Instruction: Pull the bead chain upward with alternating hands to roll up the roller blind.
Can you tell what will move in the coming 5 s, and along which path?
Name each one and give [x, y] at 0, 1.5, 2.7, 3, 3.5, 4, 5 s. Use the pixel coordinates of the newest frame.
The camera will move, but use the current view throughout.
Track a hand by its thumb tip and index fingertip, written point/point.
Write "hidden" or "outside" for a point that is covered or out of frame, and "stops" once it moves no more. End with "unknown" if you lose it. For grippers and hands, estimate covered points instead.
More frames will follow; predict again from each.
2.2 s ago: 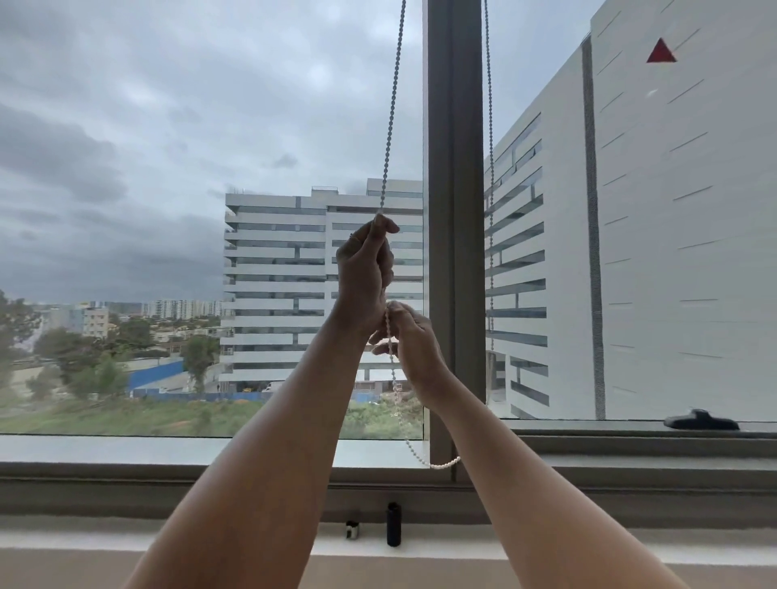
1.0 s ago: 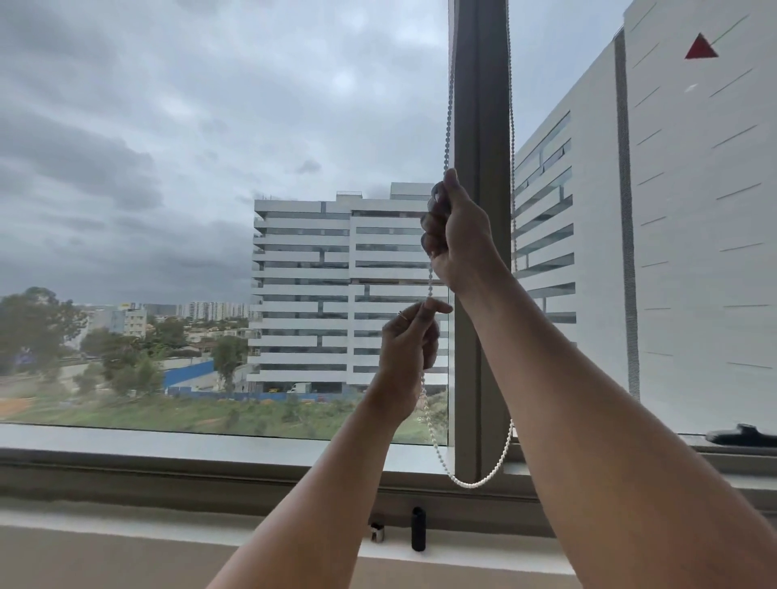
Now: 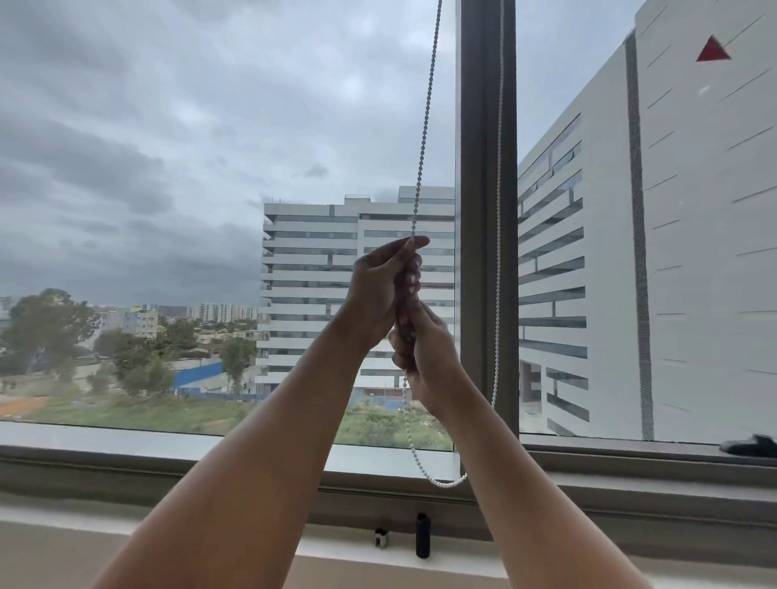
white bead chain loop: [414, 231] [433, 197] [401, 234] [417, 250] [451, 220] [438, 257] [419, 237]
left hand: [414, 251]/[431, 245] [428, 335]/[446, 335] [399, 246]/[412, 261] [416, 274]/[433, 289] [440, 332]/[452, 352] [410, 326]/[436, 332] [415, 248]/[432, 260]
right hand: [406, 292]/[402, 320] [432, 185]/[429, 239] [396, 340]/[400, 385] [435, 261]/[407, 281] [453, 217]/[441, 244] [436, 276]/[425, 307] [424, 350]/[406, 371]

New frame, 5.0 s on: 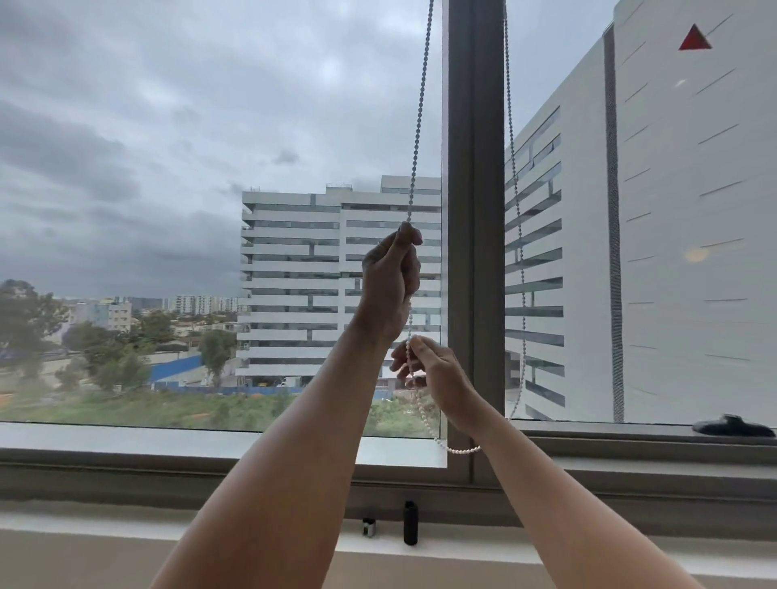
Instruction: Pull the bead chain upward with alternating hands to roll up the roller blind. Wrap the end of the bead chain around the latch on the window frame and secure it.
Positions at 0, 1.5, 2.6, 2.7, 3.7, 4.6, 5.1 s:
white bead chain loop: [409, 219] [417, 207] [449, 259] [453, 264] [466, 321] [421, 344] [432, 346]
left hand: [405, 230]/[423, 243] [415, 212]/[440, 220] [450, 319]/[464, 319] [454, 343]/[466, 343] [422, 465]/[432, 464] [414, 523]/[399, 509] [426, 517]/[414, 508]
right hand: [413, 337]/[395, 358] [417, 247]/[395, 251] [444, 372]/[432, 397] [449, 394]/[437, 416] [449, 492]/[455, 497] [409, 449]/[416, 453] [413, 448]/[421, 454]

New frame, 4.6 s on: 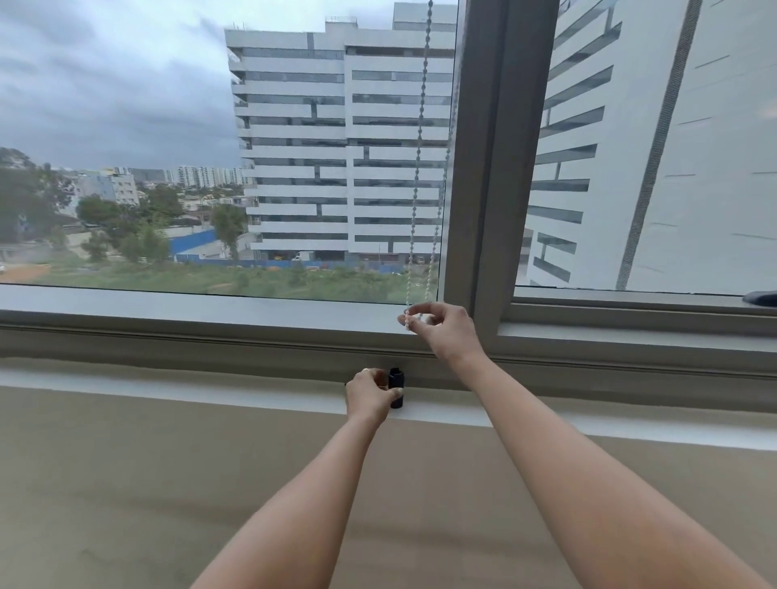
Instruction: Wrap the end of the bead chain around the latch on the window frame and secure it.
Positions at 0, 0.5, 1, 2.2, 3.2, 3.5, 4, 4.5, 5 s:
white bead chain loop: [416, 182] [431, 186] [449, 185] [432, 171] [470, 163] [465, 163] [462, 160] [459, 155] [444, 168]
black cylindrical chain weight: [396, 387] [404, 383] [425, 353] [430, 338] [432, 340] [428, 340] [416, 337] [411, 330] [395, 326]
left hand: [401, 389]/[387, 375] [414, 384]/[401, 374] [439, 350]/[430, 341] [439, 331]/[421, 321] [442, 312]/[452, 302] [437, 309]/[447, 303] [423, 308]/[433, 306] [425, 310]/[427, 304] [417, 310]/[415, 303]
right hand: [395, 315]/[403, 320] [401, 314]/[410, 320] [406, 314]/[413, 315] [416, 313]/[417, 307] [423, 319]/[416, 310] [422, 319]/[411, 305] [452, 298]/[440, 300] [431, 288]/[429, 291] [419, 314]/[416, 321]

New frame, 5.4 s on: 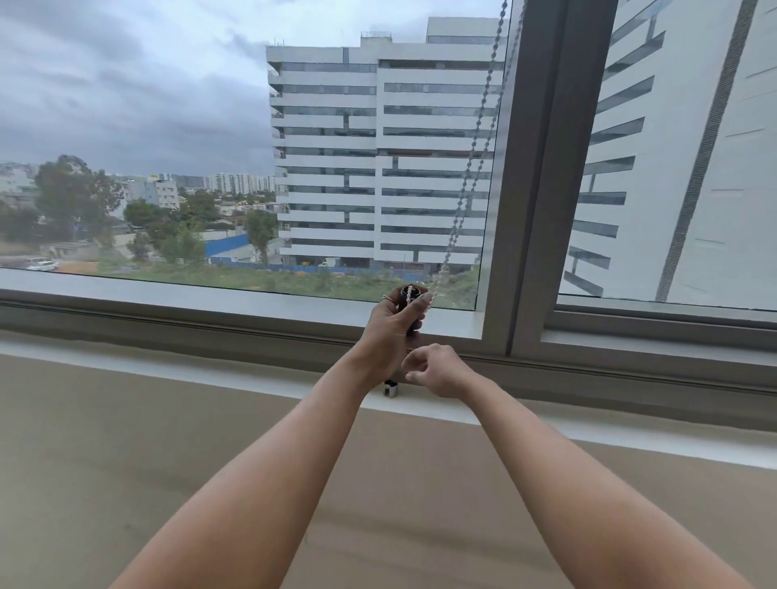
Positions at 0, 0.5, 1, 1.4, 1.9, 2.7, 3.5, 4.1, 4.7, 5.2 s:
white bead chain loop: [467, 176] [449, 174] [460, 176] [488, 166] [510, 163] [523, 152] [527, 148] [526, 148] [538, 145] [520, 145]
black cylindrical chain weight: [413, 307] [396, 311] [408, 307] [434, 310] [456, 325] [470, 330] stops
small silver-white clip cap: [391, 389] [390, 393] [438, 315] [456, 283] [464, 292] [475, 298] [471, 292] stops
left hand: [429, 299]/[429, 296] [415, 299]/[416, 293] [431, 296]/[428, 294] [461, 301]/[455, 298] [474, 309]/[473, 308] [486, 313]/[485, 315] [486, 309]/[485, 316] stops
right hand: [408, 373]/[403, 366] [400, 391]/[385, 387] [432, 313]/[436, 304] [461, 291]/[456, 275] [466, 294]/[457, 280] [476, 303]/[467, 289] [474, 298]/[465, 283] [473, 296]/[466, 281] [472, 290]/[467, 276] [476, 296]/[469, 283]

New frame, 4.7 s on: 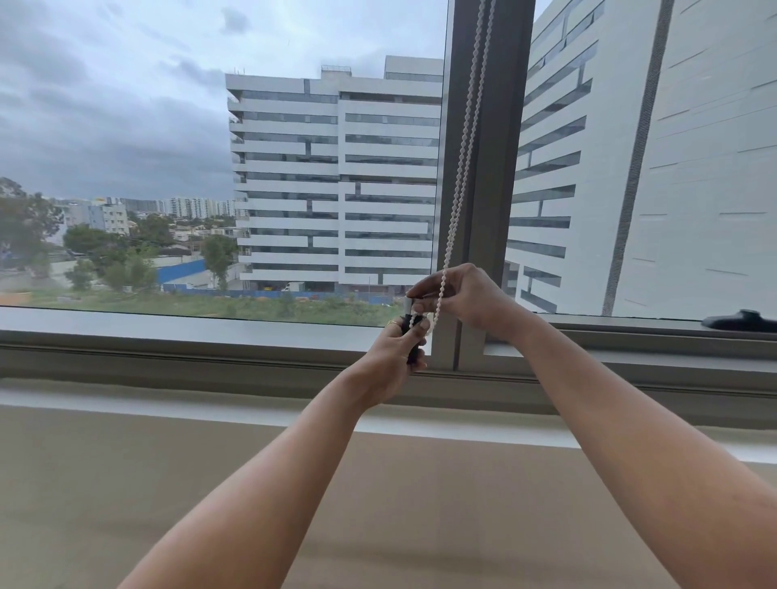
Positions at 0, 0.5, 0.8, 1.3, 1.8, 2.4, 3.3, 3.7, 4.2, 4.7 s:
white bead chain loop: [461, 182] [447, 182] [457, 180] [451, 177] [492, 185] [484, 187] [482, 189] [459, 200] [443, 203] [454, 196]
black cylindrical chain weight: [412, 339] [411, 340] [412, 344] [414, 345] [416, 345] [420, 346] [422, 359] [424, 385] [428, 386] [434, 387]
small silver-white clip cap: [412, 305] [410, 309] [411, 312] [413, 314] [418, 315] [420, 315] [421, 328] [425, 355] [428, 357] [436, 361]
left hand: [426, 321]/[426, 328] [425, 322]/[424, 330] [428, 324]/[425, 333] [430, 325]/[427, 333] [425, 315]/[429, 323] [428, 337]/[436, 335] [432, 350]/[437, 343] [435, 377]/[440, 368] [439, 382]/[443, 372] [447, 373]/[448, 368]
right hand: [413, 309]/[408, 296] [417, 314]/[411, 302] [417, 318]/[410, 307] [415, 318]/[414, 308] [418, 314]/[417, 307] [413, 315]/[416, 306] [423, 315]/[424, 318] [430, 343]/[432, 344] [431, 347]/[434, 349] [439, 334]/[438, 336]

